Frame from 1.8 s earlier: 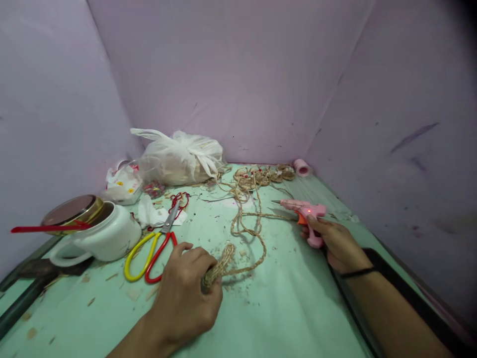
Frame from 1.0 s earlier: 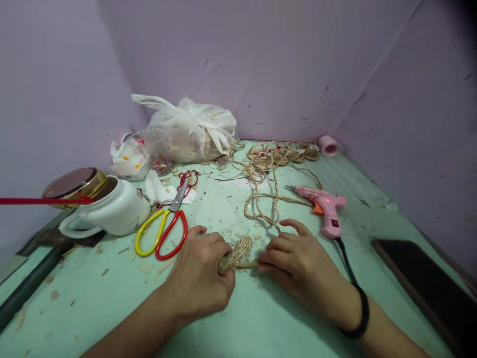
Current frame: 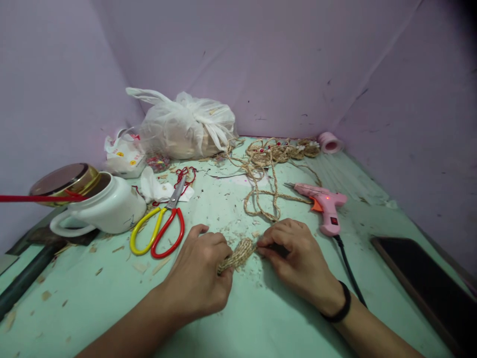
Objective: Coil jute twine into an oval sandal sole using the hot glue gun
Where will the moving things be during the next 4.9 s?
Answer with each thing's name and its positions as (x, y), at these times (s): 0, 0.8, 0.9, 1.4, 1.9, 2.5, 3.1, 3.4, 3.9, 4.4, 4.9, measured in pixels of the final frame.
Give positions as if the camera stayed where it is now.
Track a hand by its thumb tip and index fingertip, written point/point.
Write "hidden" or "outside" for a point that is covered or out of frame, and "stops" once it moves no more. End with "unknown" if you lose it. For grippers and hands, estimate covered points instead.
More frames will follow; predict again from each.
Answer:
coiled jute twine sole: (236, 257) (240, 256) (241, 256) (243, 257) (244, 256) (247, 259) (246, 261) (240, 263) (239, 260) (239, 263) (247, 260)
left hand: (228, 268)/(235, 265) (227, 267)/(237, 269) (228, 266)/(238, 268) (227, 267)/(240, 267) (227, 267)/(238, 268) (235, 271)/(246, 269) (240, 271)/(245, 265) (233, 270)/(238, 269) (236, 269)/(239, 271) (235, 271)/(244, 266) (246, 270)/(248, 260)
right hand: (261, 245)/(260, 250) (263, 236)/(259, 238) (261, 235)/(261, 238) (261, 240)/(249, 245) (264, 256)/(251, 247) (263, 264)/(261, 256) (265, 266)/(256, 254) (254, 268)/(247, 268) (255, 266)/(250, 273) (254, 267)/(247, 259) (270, 266)/(258, 255)

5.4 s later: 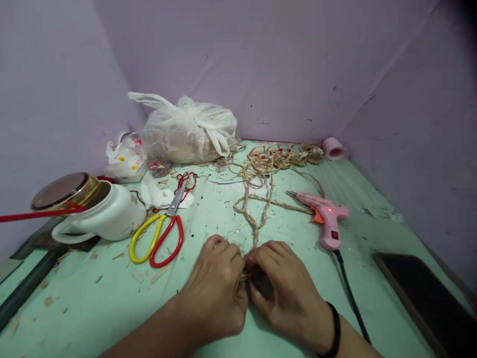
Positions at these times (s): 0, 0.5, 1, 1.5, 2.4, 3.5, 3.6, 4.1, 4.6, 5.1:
coiled jute twine sole: (245, 273) (251, 282) (270, 277) (251, 259) (246, 273) (264, 252) (262, 252) (261, 259) stops
left hand: (238, 284)/(245, 279) (235, 292)/(243, 284) (252, 302)/(271, 278) (266, 283)/(260, 260) (244, 290)/(243, 288) (271, 280)/(268, 274) (266, 268)/(262, 266) (252, 263)/(265, 261) (214, 226)/(213, 239) (211, 225)/(210, 235)
right hand: (254, 276)/(250, 276) (272, 267)/(278, 266) (266, 288)/(264, 276) (267, 277)/(261, 256) (307, 248)/(318, 279) (257, 261)/(252, 248) (259, 263)/(249, 249) (253, 274)/(240, 256) (258, 262)/(247, 251) (261, 261)/(249, 252)

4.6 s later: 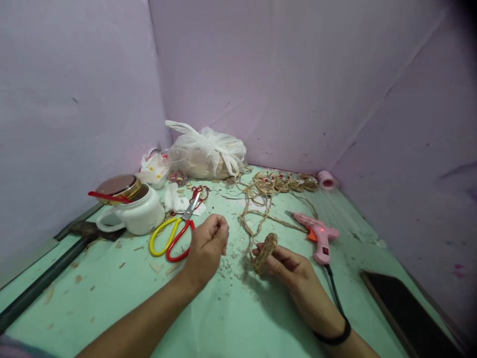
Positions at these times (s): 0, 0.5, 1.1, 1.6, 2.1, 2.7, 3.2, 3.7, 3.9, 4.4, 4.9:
pink hot glue gun: (319, 232) (319, 232) (319, 232) (318, 228) (289, 239) stops
coiled jute twine sole: (265, 254) (265, 254) (239, 235) (231, 228) (223, 222) (225, 223) (225, 223) (228, 225) (228, 226) (228, 226) (231, 229)
left hand: (230, 224)/(228, 235) (226, 226)/(224, 234) (244, 242)/(240, 246) unknown
right hand: (262, 255)/(253, 250) (265, 255)/(255, 252) (299, 232)/(300, 225) (314, 246)/(314, 244) (294, 249)/(280, 261) (290, 256)/(281, 267) (289, 254)/(284, 268) (289, 254)/(286, 267) (290, 255)/(287, 267) (292, 256)/(295, 271) (291, 255)/(289, 268)

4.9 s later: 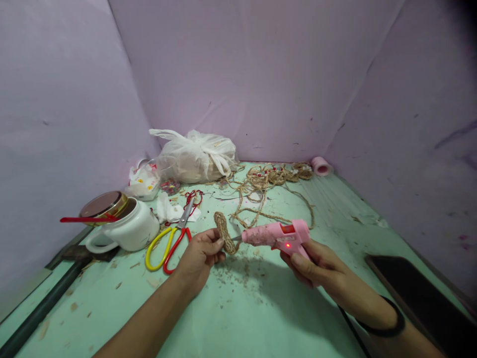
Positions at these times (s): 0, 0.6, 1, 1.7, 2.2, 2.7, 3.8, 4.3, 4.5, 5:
pink hot glue gun: (285, 239) (286, 237) (289, 235) (288, 235) (291, 234) (288, 236) (297, 231) (314, 212) (325, 214) (322, 220)
coiled jute twine sole: (224, 233) (228, 236) (229, 236) (228, 236) (229, 237) (229, 236) (235, 243) (228, 235) (228, 236) (228, 241)
left hand: (232, 241)/(231, 238) (235, 244)/(234, 240) (236, 244)/(236, 242) (236, 242)/(235, 240) (238, 243)/(236, 241) (236, 243)/(236, 241) (239, 251)/(238, 249) (235, 243)/(233, 243) (233, 244)/(228, 244) (231, 247)/(226, 251)
right hand: (286, 253)/(288, 265) (287, 252)/(284, 261) (290, 250)/(287, 261) (290, 248)/(278, 253) (290, 247)/(281, 256) (287, 251)/(284, 259) (297, 247)/(296, 258) (308, 219)/(310, 230) (319, 215)/(325, 226) (321, 225)/(329, 236)

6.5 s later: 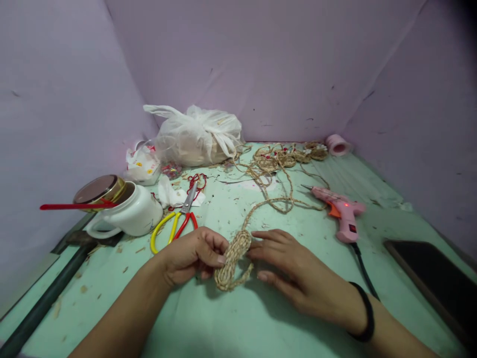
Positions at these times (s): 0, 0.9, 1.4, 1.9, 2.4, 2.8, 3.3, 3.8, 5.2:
coiled jute twine sole: (233, 260) (250, 259) (250, 259) (250, 260) (250, 259) (251, 257) (253, 256) (256, 252) (255, 251)
left hand: (229, 265)/(235, 266) (240, 256)/(247, 268) (237, 263)/(245, 269) (234, 264)/(241, 271) (237, 264)/(241, 278) (251, 272)/(240, 274) (253, 271)/(242, 268) (250, 264)/(245, 268) (246, 260)/(246, 260)
right hand: (256, 275)/(244, 264) (268, 291)/(265, 295) (265, 286)/(265, 293) (262, 272)/(266, 282) (260, 265)/(267, 276) (262, 263)/(265, 274) (271, 261)/(271, 268) (266, 260)/(270, 271) (275, 244)/(268, 245)

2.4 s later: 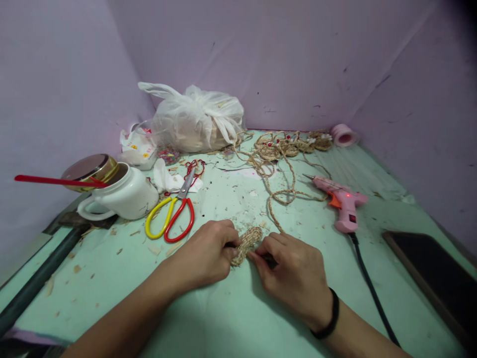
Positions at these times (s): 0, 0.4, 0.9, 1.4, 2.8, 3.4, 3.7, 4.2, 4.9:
left hand: (232, 250)/(235, 263) (246, 257)/(235, 259) (248, 257)/(237, 254) (246, 250)/(240, 254) (242, 246)/(241, 246) (241, 249)/(246, 248) (241, 250)/(248, 251) (243, 250)/(245, 253) (240, 251)/(246, 260)
right hand: (255, 251)/(262, 262) (258, 250)/(260, 260) (267, 247)/(266, 254) (262, 246)/(265, 257) (272, 231)/(265, 232) (276, 238)/(271, 239) (276, 236)/(267, 236) (278, 227)/(265, 227) (251, 246)/(245, 252)

